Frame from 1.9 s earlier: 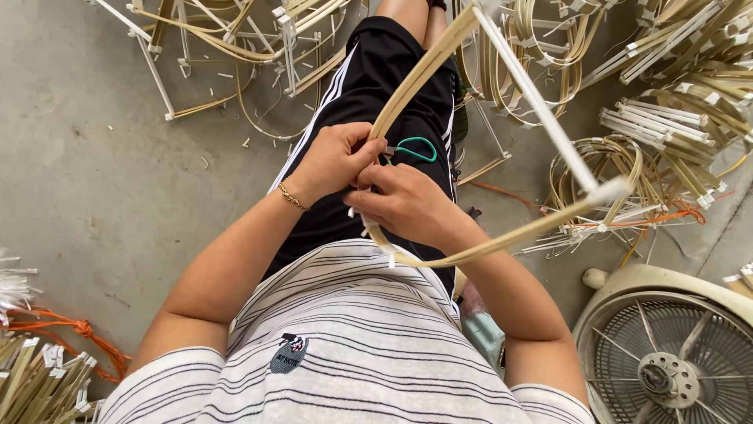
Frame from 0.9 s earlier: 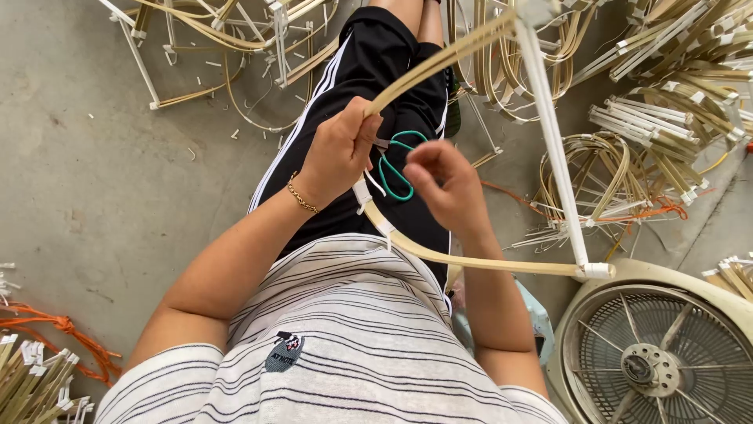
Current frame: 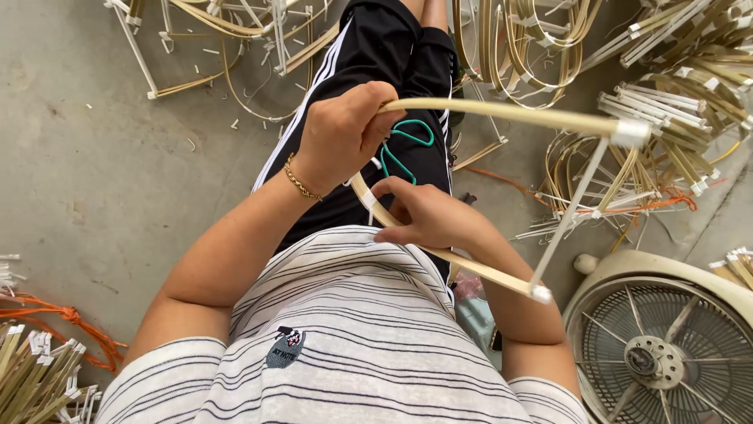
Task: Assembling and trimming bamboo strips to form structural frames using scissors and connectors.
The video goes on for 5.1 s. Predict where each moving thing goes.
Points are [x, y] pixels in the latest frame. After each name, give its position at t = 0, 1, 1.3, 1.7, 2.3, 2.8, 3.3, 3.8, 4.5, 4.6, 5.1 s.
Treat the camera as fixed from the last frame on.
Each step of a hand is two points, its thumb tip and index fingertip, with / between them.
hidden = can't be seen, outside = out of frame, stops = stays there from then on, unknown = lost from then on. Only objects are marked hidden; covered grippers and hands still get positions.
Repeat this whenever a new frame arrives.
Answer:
green-handled scissors: [398, 144] [398, 144] [398, 144] [398, 144] [398, 141] [387, 183] [393, 185] [424, 149] stops
U-shaped bamboo frame with white crossbar: [356, 171] [373, 139] [371, 145] [305, 71] [333, 116] [343, 109] [349, 105] [363, 138] [373, 151] stops
left hand: [402, 107]/[389, 98] [393, 143]/[378, 168] [394, 155]/[386, 174] [320, 88]/[322, 92] [341, 101]/[359, 129] [348, 100]/[376, 107] [355, 107]/[383, 117] [369, 159]/[397, 150] [374, 177]/[398, 169] [373, 178]/[396, 160] [375, 180]/[394, 162]
right hand: [377, 242]/[373, 199] [368, 191]/[384, 181] [391, 176]/[392, 194] [450, 158]/[437, 158] [405, 158]/[396, 119] [372, 195]/[388, 157] [376, 189]/[391, 160] [404, 155]/[425, 128] [408, 148]/[425, 131] [405, 156]/[423, 140] [409, 150]/[431, 136]

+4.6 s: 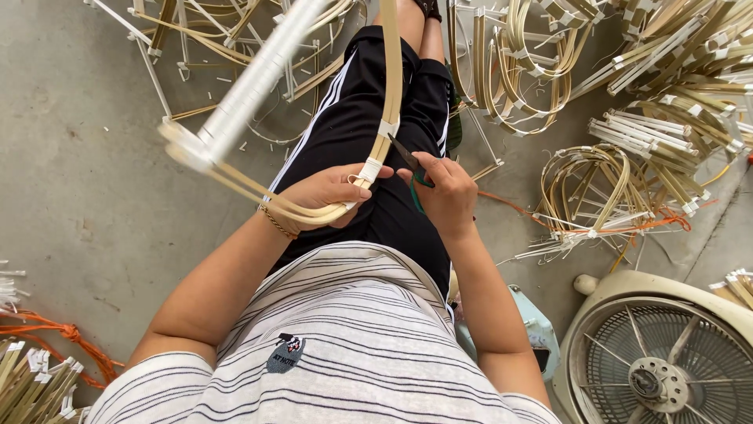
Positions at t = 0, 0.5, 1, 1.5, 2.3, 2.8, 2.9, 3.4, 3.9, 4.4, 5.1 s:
green-handled scissors: [414, 165] [416, 161] [416, 165] [402, 225] [396, 190] [411, 159] stops
U-shaped bamboo frame with white crossbar: [371, 170] [371, 169] [371, 173] [375, 170] [326, 136] [360, 227] [352, 231] [344, 221] hidden hidden hidden
U-shaped bamboo frame with white crossbar: hidden hidden hidden hidden hidden hidden hidden hidden [488, 93] [488, 93] [515, 166]
left hand: [369, 192]/[391, 175] [371, 195]/[389, 177] [369, 196]/[387, 183] [373, 200]/[393, 182] [346, 157]/[349, 146] [338, 156]/[327, 136] [334, 155]/[328, 134] [304, 132]/[308, 119] [354, 156]/[349, 134] [345, 150]/[342, 133] [351, 142]/[346, 126]
right hand: [400, 172]/[417, 156] [404, 166]/[424, 152] [404, 169]/[423, 160] [410, 211]/[384, 247] [387, 199]/[393, 182] [452, 174]/[444, 179] [439, 177]/[434, 185] [439, 185]/[427, 164] [444, 190]/[456, 183] [470, 125]/[502, 99] [521, 181]/[533, 157]

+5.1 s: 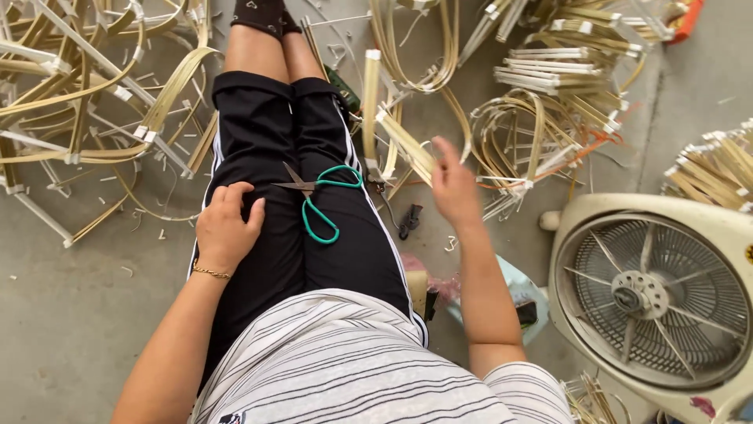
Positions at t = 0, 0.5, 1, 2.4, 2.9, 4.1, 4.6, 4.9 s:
green-handled scissors: [316, 193] [316, 193] [316, 193] [316, 193] [316, 193] [305, 185] [321, 197] [319, 250]
U-shaped bamboo frame with white crossbar: [421, 159] [343, 232] [289, 259] [309, 299] [269, 253] [219, 251] [216, 252] [215, 270]
left hand: [261, 202]/[250, 189] [300, 212]/[288, 182] [275, 216]/[291, 206] [297, 298]/[273, 271] [265, 235]/[235, 212] [210, 213]/[207, 196] [227, 217]/[217, 197] [232, 232]/[217, 211]
right hand: [435, 168]/[438, 141] [471, 217]/[433, 230] [402, 300]/[386, 293] [394, 216]/[377, 202] [401, 207]/[397, 178] [324, 197]/[319, 160] [335, 197]/[318, 172] [334, 257]/[330, 226]

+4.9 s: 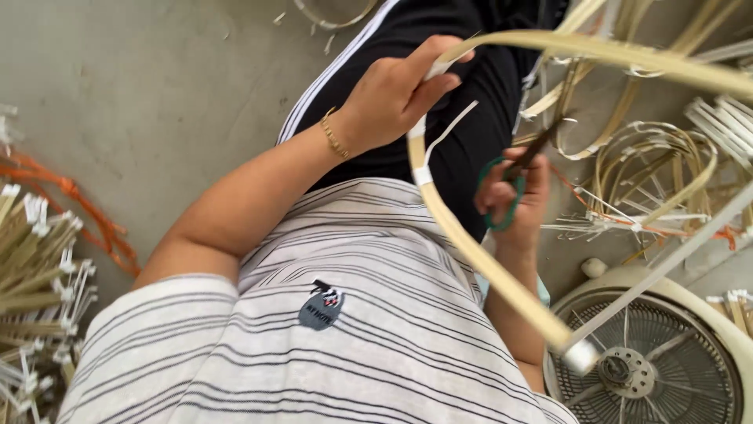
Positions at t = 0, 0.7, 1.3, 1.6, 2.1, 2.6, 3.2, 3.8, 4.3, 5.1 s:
green-handled scissors: [518, 167] [460, 143] [474, 144] stops
U-shaped bamboo frame with white crossbar: [421, 106] [412, 96] [403, 109] [435, 135] [429, 118] [440, 106] [432, 111] [432, 121] [430, 136] [434, 116]
left hand: [454, 81]/[463, 46] [438, 57]/[432, 53] [432, 71]/[410, 69] [469, 128]/[460, 98] [454, 83]/[450, 83] [466, 58]/[467, 64] [469, 47]/[483, 83] [436, 132]/[448, 122] [432, 133]/[441, 104] [434, 125]/[438, 117]
right hand: [492, 182]/[511, 150] [438, 160]/[454, 111] [436, 360]/[429, 328] [445, 138]/[440, 136] [436, 135]/[438, 141] [393, 203]/[400, 204] [455, 107]/[454, 101] [452, 118]/[449, 115] [446, 121]/[437, 128] [455, 112]/[452, 113]

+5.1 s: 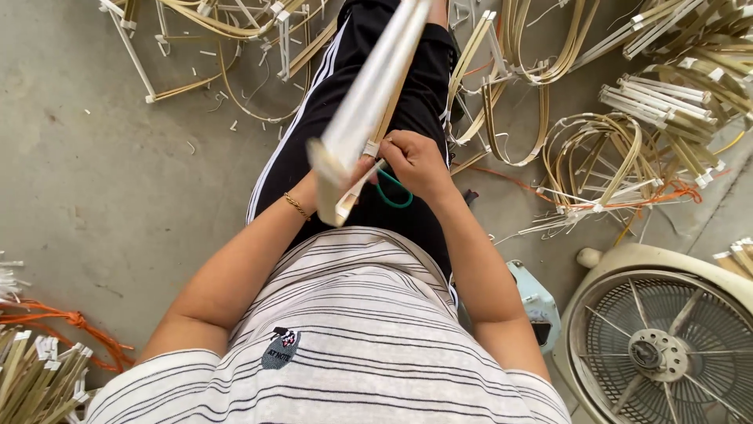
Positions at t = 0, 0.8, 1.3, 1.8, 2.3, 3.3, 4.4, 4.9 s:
green-handled scissors: [391, 185] [391, 185] [380, 162] [390, 160] [399, 171] [424, 198] [390, 192] [372, 197]
U-shaped bamboo frame with white crossbar: [368, 155] [365, 170] [342, 150] [351, 168] [352, 173] [353, 140] [375, 132] [336, 123]
left hand: [372, 163]/[375, 155] [368, 160]/[368, 155] [353, 144]/[365, 122] [358, 160]/[374, 136] [361, 157]/[374, 134] [340, 115]/[337, 98] [345, 117]/[346, 112] [294, 103]/[293, 102]
right hand: [382, 147]/[382, 149] [368, 139]/[374, 153] [393, 184]/[389, 145] [393, 185]/[405, 139] [399, 185]/[408, 148] [415, 199]/[410, 186] [412, 170]/[377, 197] [379, 192]/[387, 159]

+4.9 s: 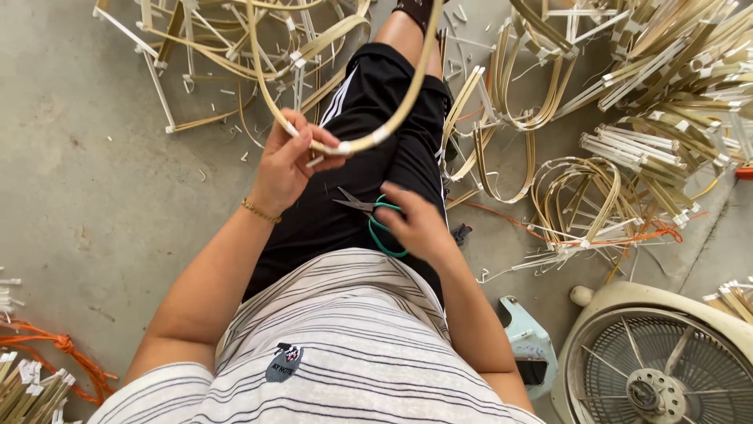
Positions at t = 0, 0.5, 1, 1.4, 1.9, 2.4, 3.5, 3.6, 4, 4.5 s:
green-handled scissors: [375, 213] [387, 204] stops
U-shaped bamboo frame with white crossbar: [341, 148] [357, 206] hidden hidden hidden hidden hidden hidden hidden hidden
U-shaped bamboo frame with white crossbar: [506, 186] [506, 186] [506, 186] [506, 186] [499, 196] [417, 218] [385, 251] [383, 253] [387, 242] [349, 180]
left hand: [304, 131]/[303, 130] [329, 186]/[332, 182] [344, 142]/[321, 104] [355, 177]/[339, 131] [352, 169]/[338, 125] [394, 160]/[389, 139] [355, 129]/[363, 116] [356, 139]/[361, 122] [364, 163]/[362, 145] [311, 119]/[322, 133]
right hand: [380, 213]/[388, 183] [456, 173]/[450, 148] [459, 165]/[471, 154] [456, 177]/[483, 163] [502, 193]/[499, 188] [535, 209]/[505, 208] [484, 223]/[462, 229] [490, 205]/[465, 215] [498, 196]/[473, 206] [392, 208]/[394, 186]

